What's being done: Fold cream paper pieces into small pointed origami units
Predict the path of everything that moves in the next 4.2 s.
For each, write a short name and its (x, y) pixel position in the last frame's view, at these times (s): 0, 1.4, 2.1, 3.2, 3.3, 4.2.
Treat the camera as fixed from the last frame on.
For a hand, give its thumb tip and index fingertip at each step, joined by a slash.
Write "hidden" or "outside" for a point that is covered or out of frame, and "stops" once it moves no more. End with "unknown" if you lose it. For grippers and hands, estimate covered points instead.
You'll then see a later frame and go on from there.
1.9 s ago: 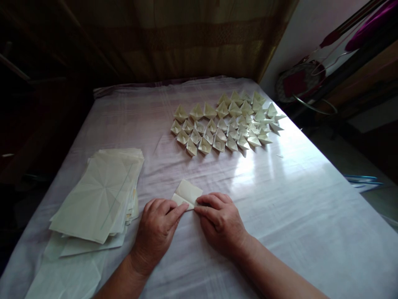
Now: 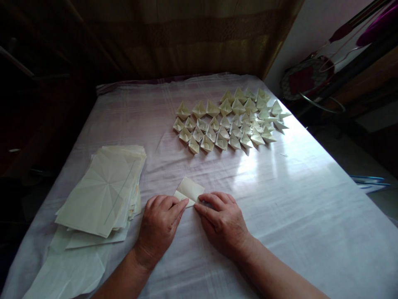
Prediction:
small folded cream paper: (188, 194) (188, 193) (187, 195) (189, 196) (188, 196) (186, 202)
left hand: (183, 207)/(189, 201) (183, 206)/(187, 202) (182, 219)/(189, 204) (176, 226)/(182, 211) (176, 223)/(181, 210) (173, 211)/(179, 209)

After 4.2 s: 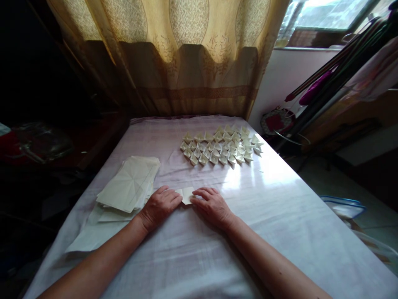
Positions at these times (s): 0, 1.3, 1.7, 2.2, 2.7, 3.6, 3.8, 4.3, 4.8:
small folded cream paper: (187, 196) (179, 199) stops
left hand: (177, 200)/(181, 201) (175, 217)/(184, 209) (176, 217)/(184, 206) (177, 219)/(185, 208) (178, 219)/(185, 208) (179, 219)/(186, 207) (179, 219)/(186, 207) (180, 220)/(186, 209) (180, 223)/(185, 210)
right hand: (196, 203)/(190, 201) (187, 199)/(188, 203) (186, 199)/(188, 203) (187, 199)/(188, 203) (187, 199)/(188, 203) (188, 198)/(188, 203) (188, 199)/(188, 203) (188, 199)/(188, 200) (195, 194)/(194, 196)

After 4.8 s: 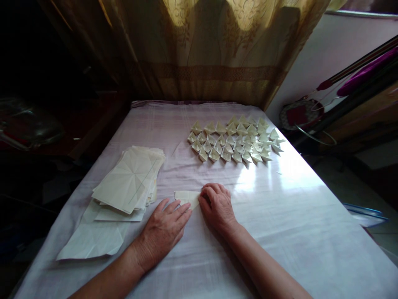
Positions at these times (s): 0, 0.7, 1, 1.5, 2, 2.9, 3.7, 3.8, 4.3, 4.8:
small folded cream paper: (188, 200) (189, 203) (188, 202) (188, 201) (191, 195) (193, 213) (193, 212) (193, 213) (197, 211) (200, 211)
left hand: (185, 227)/(192, 213) (178, 224)/(191, 219) (181, 222)/(187, 220) (190, 217)/(188, 217) (180, 201)/(182, 205) (183, 207)/(190, 205) (189, 219)/(195, 207) (189, 220)/(196, 206) (189, 218)/(195, 203) (194, 222)/(197, 207)
right hand: (203, 195)/(202, 197) (196, 212)/(190, 210) (193, 215)/(190, 212) (203, 204)/(198, 202) (205, 203)/(199, 198) (202, 215)/(198, 212) (199, 219)/(193, 209) (197, 220)/(192, 209) (212, 213)/(204, 205) (216, 210)/(205, 204)

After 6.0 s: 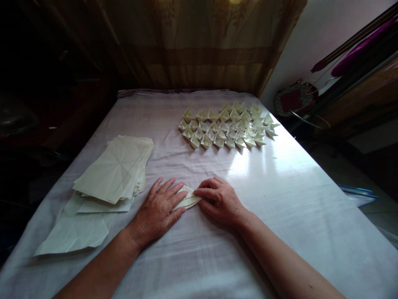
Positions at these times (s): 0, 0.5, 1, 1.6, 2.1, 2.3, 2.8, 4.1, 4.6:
left hand: (183, 208)/(188, 195) (184, 209)/(187, 200) (179, 200)/(179, 201) (175, 196)/(176, 194) (174, 195)/(176, 191) (172, 194)/(176, 190) (175, 199)/(188, 195) (162, 205)/(178, 198) (176, 199)/(176, 202)
right hand: (202, 199)/(193, 194) (196, 197)/(193, 197) (197, 193)/(197, 197) (196, 188)/(200, 195) (195, 188)/(200, 193) (197, 188)/(196, 186) (195, 187)/(195, 190) (199, 189)/(199, 190) (202, 187)/(199, 188)

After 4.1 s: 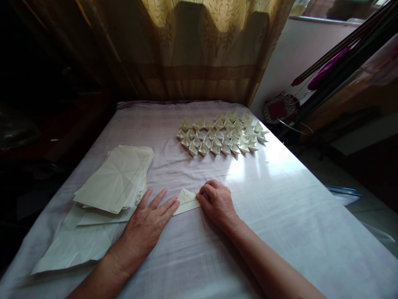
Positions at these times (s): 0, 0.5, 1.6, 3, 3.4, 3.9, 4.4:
small folded cream paper: (186, 201) (188, 200) (195, 190) (192, 194) stops
left hand: (165, 213)/(180, 204) (178, 206)/(178, 208) (191, 186)/(188, 187) (182, 199)/(180, 203) stops
right hand: (199, 195)/(200, 196) (202, 193)/(199, 194) (196, 196)/(196, 184) (203, 194)/(206, 199) stops

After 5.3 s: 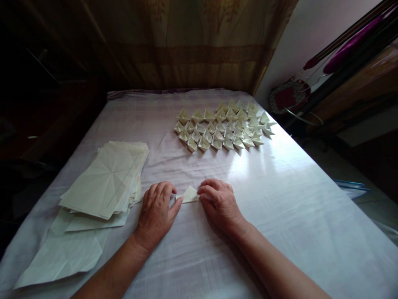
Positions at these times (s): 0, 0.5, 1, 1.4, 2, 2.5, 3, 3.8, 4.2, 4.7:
left hand: (178, 197)/(176, 196) (181, 198)/(179, 198) (186, 198)/(179, 198) (178, 199)/(174, 199) (184, 197)/(182, 189) (187, 198)/(186, 189) (186, 198)/(188, 188) (181, 200)/(187, 201) (183, 197)/(193, 190) (192, 214)/(197, 211)
right hand: (204, 195)/(198, 195) (189, 197)/(196, 199) (208, 195)/(208, 197) (208, 195)/(208, 198) (208, 195)/(208, 197) (208, 195)/(207, 197) (206, 197)/(203, 190) (206, 201)/(202, 198) (206, 197)/(201, 199) (201, 202)/(199, 201)

